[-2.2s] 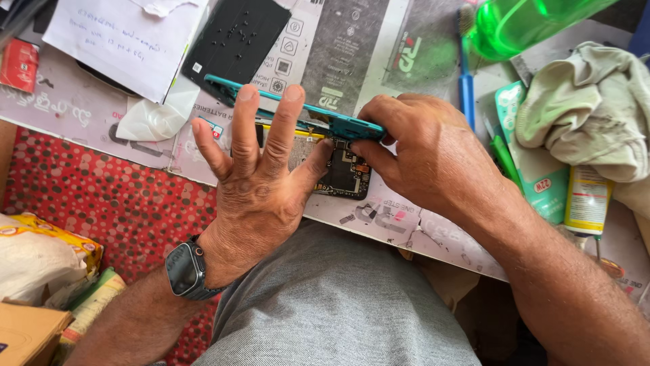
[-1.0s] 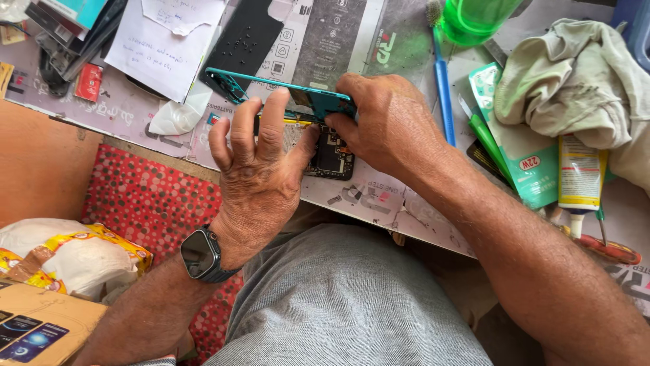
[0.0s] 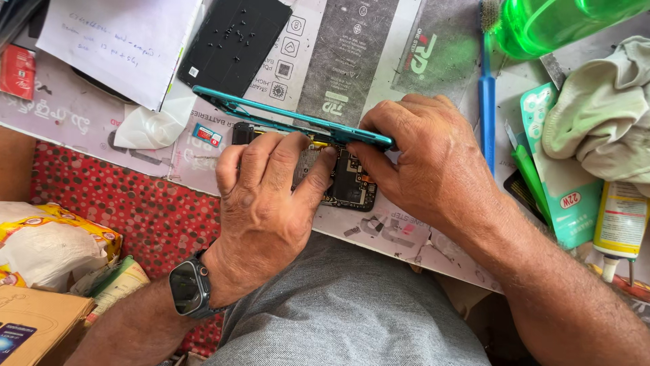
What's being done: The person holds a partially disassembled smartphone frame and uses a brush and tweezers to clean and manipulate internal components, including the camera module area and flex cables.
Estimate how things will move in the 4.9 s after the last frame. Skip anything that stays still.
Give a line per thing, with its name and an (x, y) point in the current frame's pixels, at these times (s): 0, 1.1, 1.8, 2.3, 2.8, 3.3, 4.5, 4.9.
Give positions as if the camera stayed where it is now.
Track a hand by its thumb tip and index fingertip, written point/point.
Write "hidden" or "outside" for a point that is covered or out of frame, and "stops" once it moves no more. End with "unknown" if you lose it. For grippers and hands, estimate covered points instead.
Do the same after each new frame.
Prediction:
teal smartphone frame: (292, 119) (291, 136) stops
left hand: (313, 177)/(327, 147) (319, 184)/(319, 159) (313, 161)/(319, 142) (319, 162)/(322, 145) (319, 166)/(324, 148) stops
right hand: (356, 149)/(369, 137) (350, 160)/(363, 146) (353, 156)/(365, 144) (352, 154)/(370, 145) (352, 156)/(366, 149) stops

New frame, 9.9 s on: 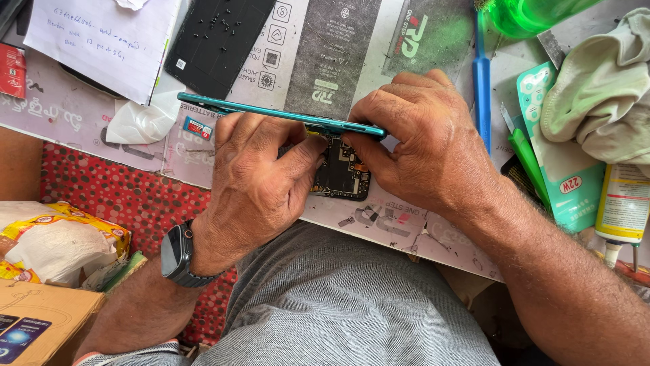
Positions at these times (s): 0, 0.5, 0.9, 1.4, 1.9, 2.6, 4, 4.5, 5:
left hand: (320, 160)/(327, 138) (319, 157)/(325, 141) (317, 154)/(326, 137) (324, 165)/(325, 141) (323, 164)/(323, 141) (325, 163)/(323, 141) (330, 165)/(324, 154) stops
right hand: (352, 141)/(358, 127) (351, 139)/(357, 124) (349, 139)/(357, 126) (354, 139)/(358, 124) (363, 141)/(361, 124) (368, 140)/(365, 120) (362, 134)/(361, 120) (360, 133)/(360, 119) (357, 133)/(359, 120)

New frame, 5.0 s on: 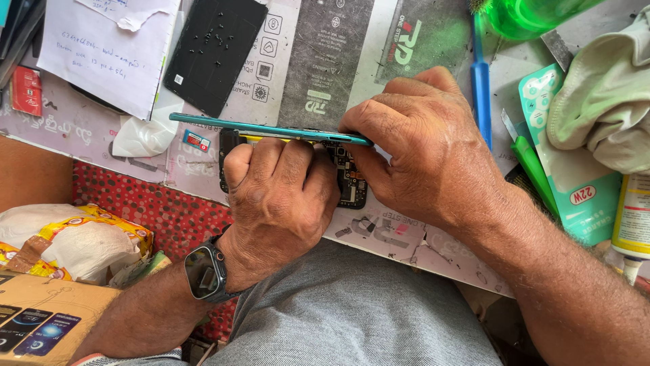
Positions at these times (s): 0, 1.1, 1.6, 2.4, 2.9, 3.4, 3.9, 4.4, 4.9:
left hand: (329, 171)/(321, 168) (326, 169)/(322, 167) (329, 166)/(322, 156) (329, 167)/(315, 147) (305, 165)/(305, 153) (312, 164)/(307, 140) (299, 148)/(301, 130) (306, 157)/(314, 140) (307, 150)/(315, 136)

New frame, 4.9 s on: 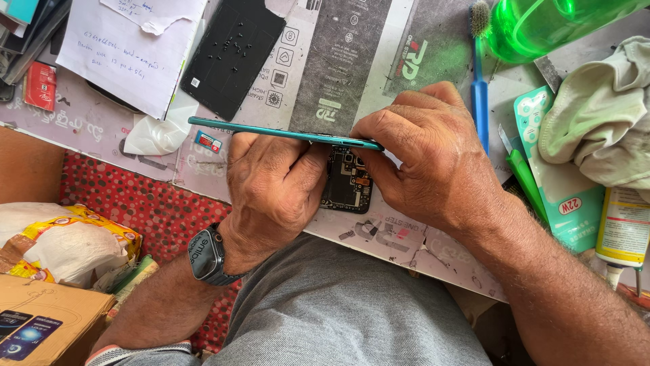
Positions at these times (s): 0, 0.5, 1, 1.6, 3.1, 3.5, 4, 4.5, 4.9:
left hand: (322, 151)/(331, 138) (320, 149)/(330, 132) (325, 153)/(334, 135) (321, 166)/(332, 145) (323, 179)/(329, 148) (330, 179)/(329, 148) (336, 182)/(330, 153) (332, 187)/(327, 152) (333, 187)/(326, 156)
right hand: (362, 152)/(362, 138) (363, 153)/(364, 138) (362, 152)/(365, 139) (362, 156)/(363, 142) (366, 151)/(364, 136) (363, 147)/(365, 134) (364, 144)/(364, 126) (364, 140)/(366, 117) (368, 141)/(360, 118)

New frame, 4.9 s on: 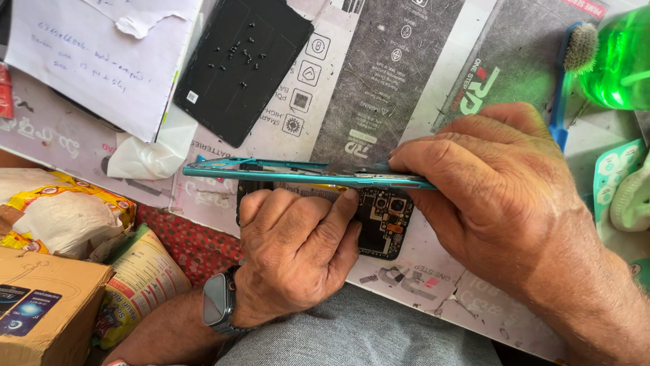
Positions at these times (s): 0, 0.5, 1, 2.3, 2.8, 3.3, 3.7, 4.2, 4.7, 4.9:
teal smartphone frame: (309, 175) (308, 179) (309, 177) (305, 157) (277, 152) (313, 181) (331, 176) (338, 168) (348, 162) (331, 172)
left hand: (357, 222)/(353, 191) (354, 222)/(356, 193) (350, 210)/(359, 192) (301, 156)/(301, 123) (285, 161)/(287, 122) (308, 198)/(308, 179) (308, 241)/(313, 253) (330, 197)/(328, 198) (339, 192)/(342, 170) (338, 188)/(348, 159)
right hand: (410, 181)/(406, 157) (403, 183)/(401, 165) (407, 184)/(404, 166) (392, 217)/(392, 203) (366, 187)/(363, 169) (407, 198)/(446, 195) (426, 185)/(440, 178) (435, 181)/(452, 178) (449, 180)/(473, 178) (417, 190)/(443, 187)

